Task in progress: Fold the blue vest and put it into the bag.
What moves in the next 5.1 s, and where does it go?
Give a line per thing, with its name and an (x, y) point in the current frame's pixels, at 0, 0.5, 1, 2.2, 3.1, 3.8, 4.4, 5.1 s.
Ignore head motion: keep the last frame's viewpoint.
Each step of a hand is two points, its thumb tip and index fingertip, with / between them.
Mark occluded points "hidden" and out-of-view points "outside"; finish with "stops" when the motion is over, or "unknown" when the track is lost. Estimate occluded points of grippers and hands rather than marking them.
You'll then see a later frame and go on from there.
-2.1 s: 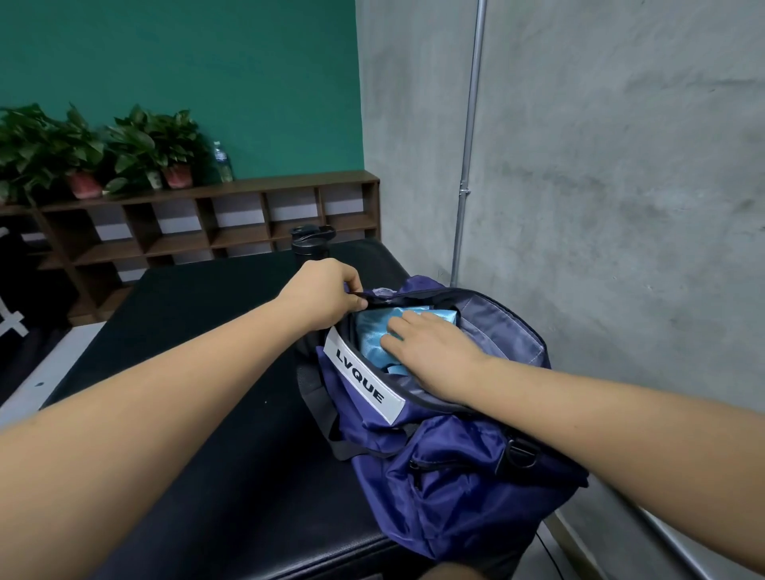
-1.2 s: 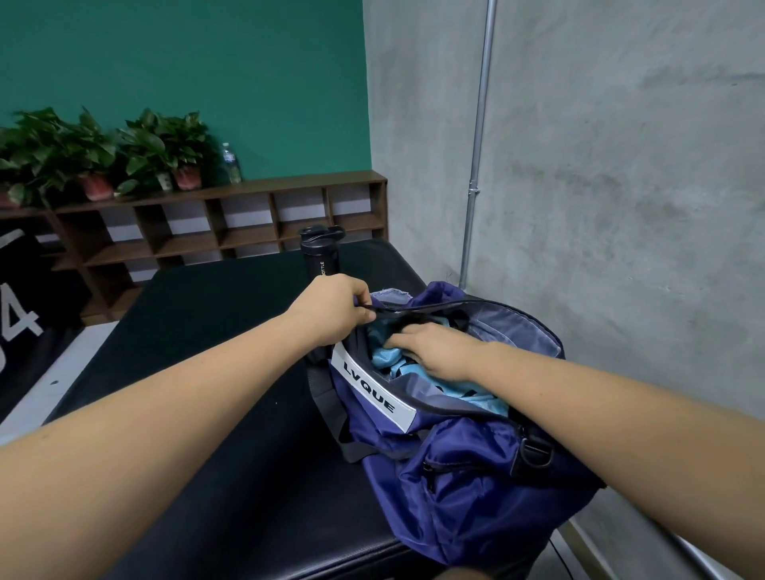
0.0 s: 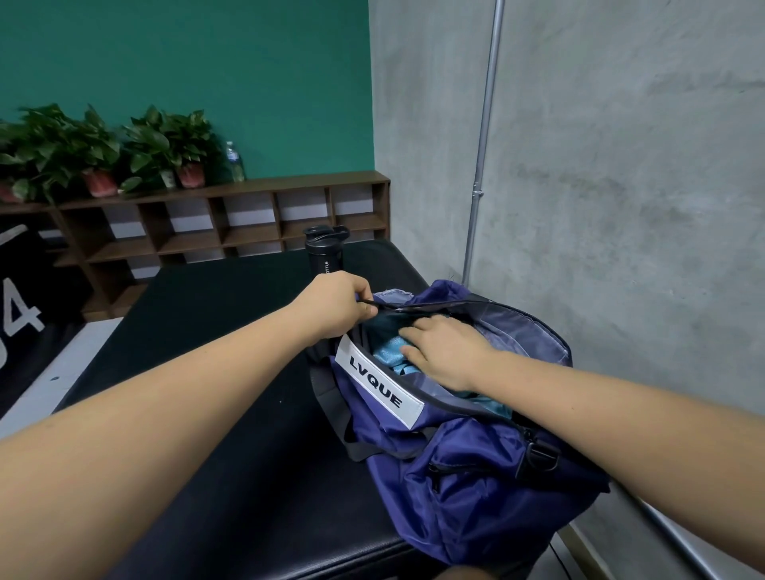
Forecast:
light blue vest with black trim: (416, 359) (427, 364) (402, 382) stops
light blue vest with black trim: hidden hidden hidden outside outside outside (64, 544) (111, 558)
left hand: (373, 309)/(364, 312) (373, 310)/(365, 315) (249, 381)/(243, 391) outside outside outside outside (43, 579)/(49, 571)
right hand: (403, 342)/(405, 333) (393, 347)/(404, 332) (298, 359)/(325, 368) (82, 545)/(111, 535) outside (164, 468)/(163, 471) (253, 421)/(249, 405) (187, 559)/(193, 559)

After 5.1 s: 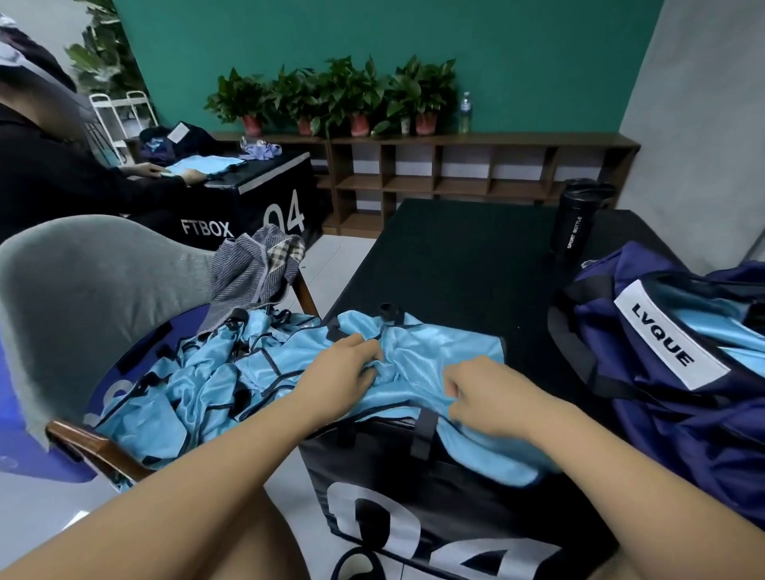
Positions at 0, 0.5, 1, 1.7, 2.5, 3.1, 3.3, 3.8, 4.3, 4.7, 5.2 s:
light blue vest with black trim: (412, 377) (469, 430) (487, 449) (474, 442) (473, 437) (474, 439) (475, 441) (462, 453) (437, 471) (431, 458) (434, 461)
left hand: (373, 370)/(377, 367) (456, 396)/(473, 391) (487, 419)/(506, 409) (409, 334)/(401, 337) (421, 308)/(431, 308) (359, 330)/(343, 336) (358, 322)/(350, 319) (365, 334)/(352, 340) (386, 317)/(370, 326) (430, 329)/(412, 337) (409, 336)/(381, 347)
right hand: (461, 401)/(463, 403) (454, 349)/(452, 350) (453, 375)/(463, 356) (480, 346)/(473, 349) (455, 303)/(449, 310) (483, 304)/(470, 310) (505, 286)/(487, 298) (513, 282)/(494, 293) (477, 326)/(501, 342) (411, 354)/(441, 363) (437, 336)/(441, 349)

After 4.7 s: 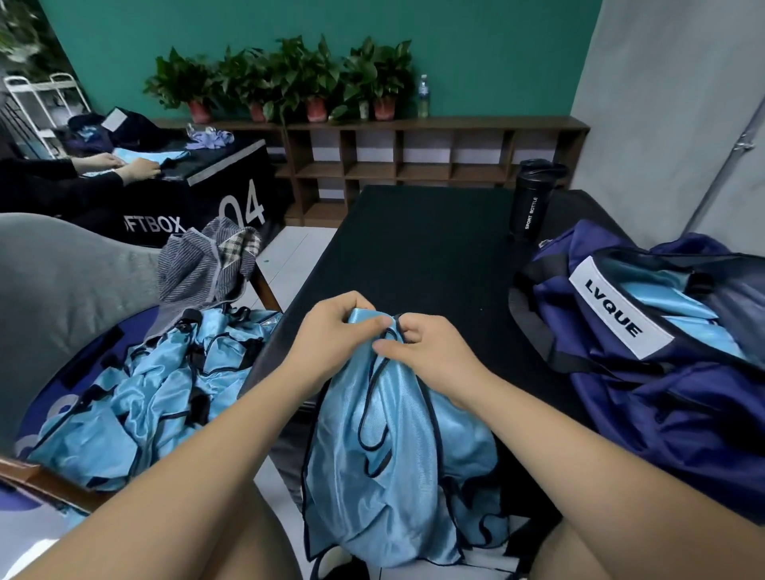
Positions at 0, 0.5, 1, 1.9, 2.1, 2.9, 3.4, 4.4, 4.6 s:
light blue vest with black trim: (398, 448) (401, 451) (407, 452) (407, 448) (400, 456) (402, 480) (402, 476) (393, 460) (386, 422)
left hand: (391, 318)/(373, 327) (371, 326)/(343, 340) (386, 329)/(383, 355) (368, 315)/(382, 320) (343, 310)/(359, 316) (240, 295)/(248, 285) (214, 261)/(226, 259) (206, 221)/(212, 225) (196, 158)/(198, 162)
right hand: (373, 345)/(405, 352) (399, 325)/(404, 338) (398, 332)/(402, 340) (407, 329)/(409, 337) (441, 320)/(435, 329) (573, 301)/(568, 294) (607, 267)/(601, 285) (614, 220)/(622, 225) (613, 172)/(636, 187)

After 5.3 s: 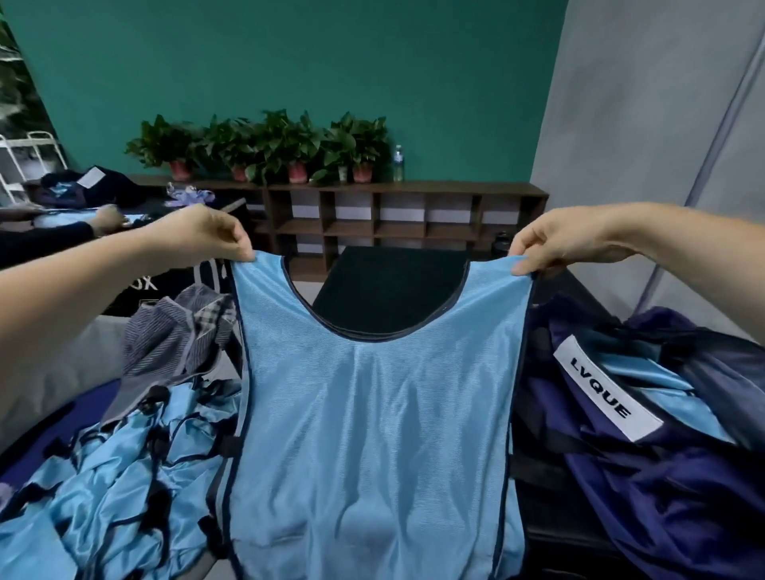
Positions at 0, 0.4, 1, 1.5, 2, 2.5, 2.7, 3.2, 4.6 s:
light blue vest with black trim: (373, 442) (375, 434) (381, 405) (378, 421) (373, 425) (381, 419) stops
left hand: (260, 259)/(247, 258) (295, 276)/(289, 271) (302, 229)/(297, 228) (328, 277)/(316, 269) (334, 334)/(326, 327) (287, 406)/(290, 408) (280, 422)/(271, 416) (259, 420)/(250, 407) (281, 385)/(267, 360)
right hand: (515, 275)/(517, 274) (487, 283)/(488, 281) (483, 236)/(482, 236) (465, 284)/(469, 275) (447, 326)/(451, 326) (472, 405)/(467, 397) (475, 411)/(481, 393) (509, 409)/(514, 393) (432, 397)/(460, 363)

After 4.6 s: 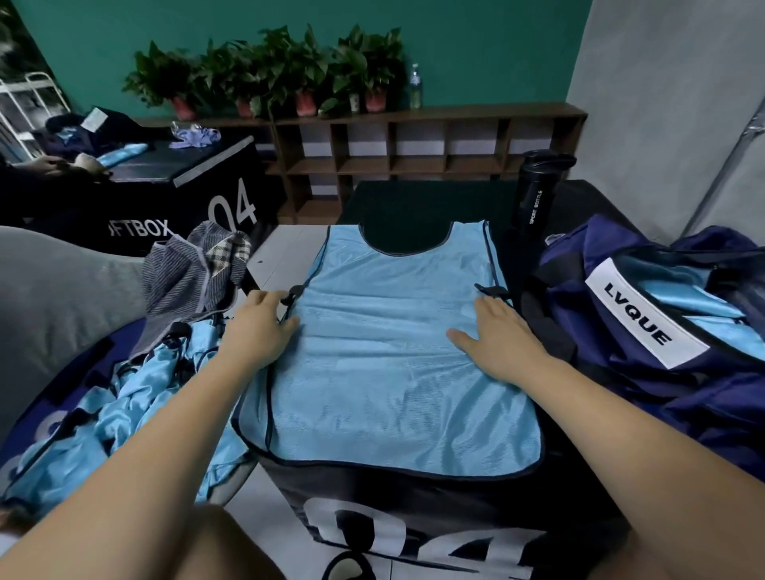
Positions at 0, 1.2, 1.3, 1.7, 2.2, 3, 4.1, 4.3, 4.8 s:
left hand: (297, 318)/(282, 295) (280, 391)/(253, 372) (273, 389)/(247, 388) (261, 374)/(239, 388) (258, 369)/(228, 385) (264, 396)/(244, 391) (326, 359)/(317, 323) (325, 333)/(307, 325) (361, 283)/(348, 264)
right hand: (450, 329)/(481, 295) (450, 359)/(458, 321) (451, 360)/(457, 321) (451, 360)/(458, 321) (450, 359)/(458, 321) (450, 359)/(457, 321) (446, 345)/(469, 312) (454, 332)/(491, 307) (442, 277)/(470, 263)

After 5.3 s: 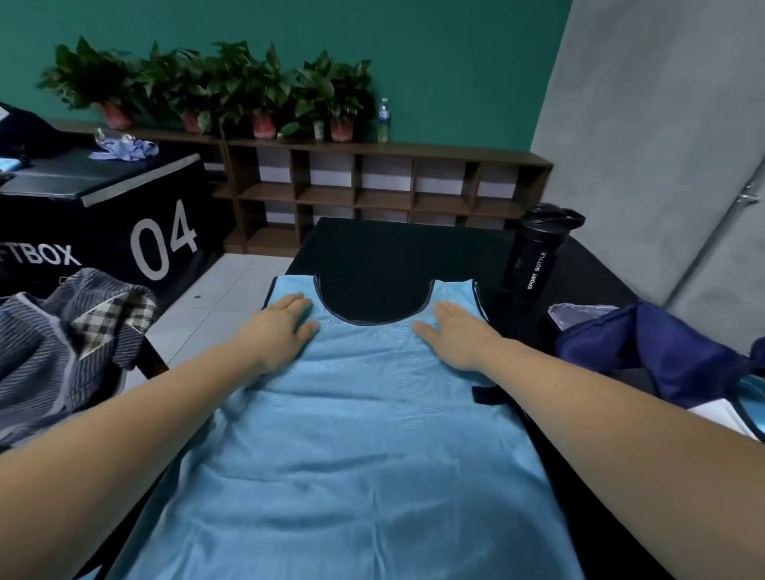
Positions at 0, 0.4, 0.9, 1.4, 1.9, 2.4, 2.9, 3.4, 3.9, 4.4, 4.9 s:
light blue vest with black trim: (359, 437) (357, 422) (366, 419) (364, 423) (359, 500) outside outside outside outside outside (354, 566)
left hand: (317, 321)/(307, 298) (294, 278)/(283, 269) (300, 282)/(302, 264) (290, 265)/(291, 257) (229, 281)/(218, 277) (48, 497)/(24, 521) outside outside outside (111, 569)/outside (203, 443)/(184, 445)
right hand: (418, 322)/(442, 308) (447, 289)/(467, 283) (460, 285)/(459, 277) (459, 281)/(463, 280) (487, 316)/(489, 319) (570, 560)/outside outside outside outside outside outside

